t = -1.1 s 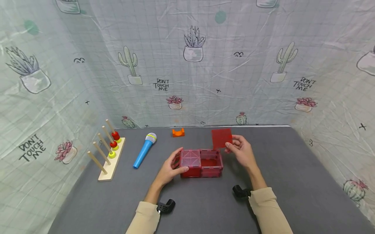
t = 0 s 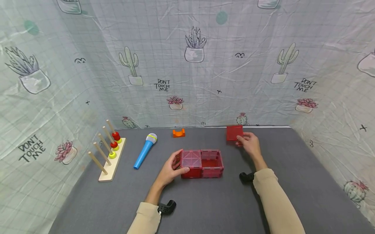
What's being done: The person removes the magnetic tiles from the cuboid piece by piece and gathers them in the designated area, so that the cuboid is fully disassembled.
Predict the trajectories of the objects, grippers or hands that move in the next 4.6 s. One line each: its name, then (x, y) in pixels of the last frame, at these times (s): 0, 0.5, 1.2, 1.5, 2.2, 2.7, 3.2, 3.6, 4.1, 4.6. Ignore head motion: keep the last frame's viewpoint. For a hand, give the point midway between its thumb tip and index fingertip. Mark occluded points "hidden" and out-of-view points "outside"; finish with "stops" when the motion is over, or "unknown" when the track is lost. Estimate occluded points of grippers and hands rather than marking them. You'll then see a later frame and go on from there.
right hand: (239, 136) (242, 136) (244, 136) (245, 137) (245, 137) (247, 134) (245, 130) (241, 130) (237, 134) (229, 139)

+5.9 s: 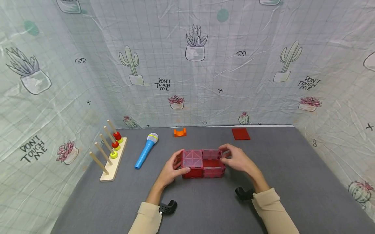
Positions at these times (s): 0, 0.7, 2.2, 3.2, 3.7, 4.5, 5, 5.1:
translucent pink square magnetic tile: (223, 161) (224, 160) (224, 159) (226, 162) (227, 161) (227, 152) (233, 142) (235, 141)
right hand: (220, 155) (219, 155) (224, 155) (228, 161) (230, 162) (233, 153) (240, 143) (241, 142)

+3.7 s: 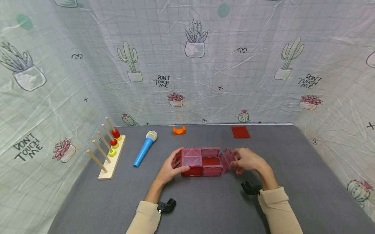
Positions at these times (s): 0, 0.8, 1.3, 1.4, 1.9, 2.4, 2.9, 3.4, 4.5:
translucent pink square magnetic tile: (227, 160) (227, 150) (232, 141) (234, 139) (245, 135) (256, 131) (260, 131) stops
right hand: (229, 160) (233, 152) (240, 141) (241, 140) (252, 136) (262, 133) (266, 134) stops

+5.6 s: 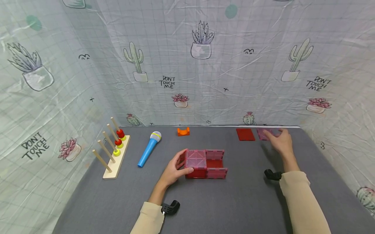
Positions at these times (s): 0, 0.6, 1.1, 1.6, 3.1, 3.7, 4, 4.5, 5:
right hand: (273, 130) (265, 126) (255, 127) (242, 137) (218, 170) (220, 175) (221, 176) stops

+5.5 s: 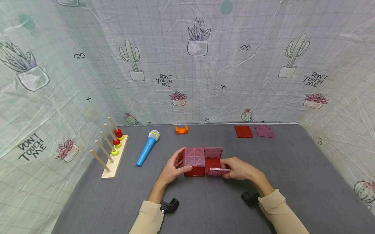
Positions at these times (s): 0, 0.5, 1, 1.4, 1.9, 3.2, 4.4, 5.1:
translucent pink square magnetic tile: (219, 172) (220, 168) (218, 164) (218, 161) (221, 154) (250, 133) (281, 127) (286, 129)
right hand: (224, 175) (226, 172) (225, 167) (225, 163) (228, 157) (257, 137) (287, 131) (292, 132)

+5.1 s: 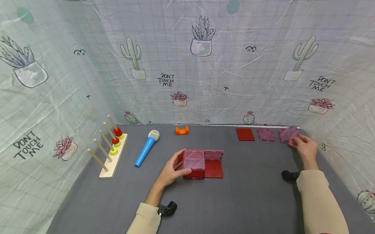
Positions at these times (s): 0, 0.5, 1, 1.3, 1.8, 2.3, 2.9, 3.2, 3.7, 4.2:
right hand: (295, 137) (297, 140) (294, 143) (292, 142) (293, 139) (296, 133) (287, 124) (277, 123) (261, 126) (240, 134)

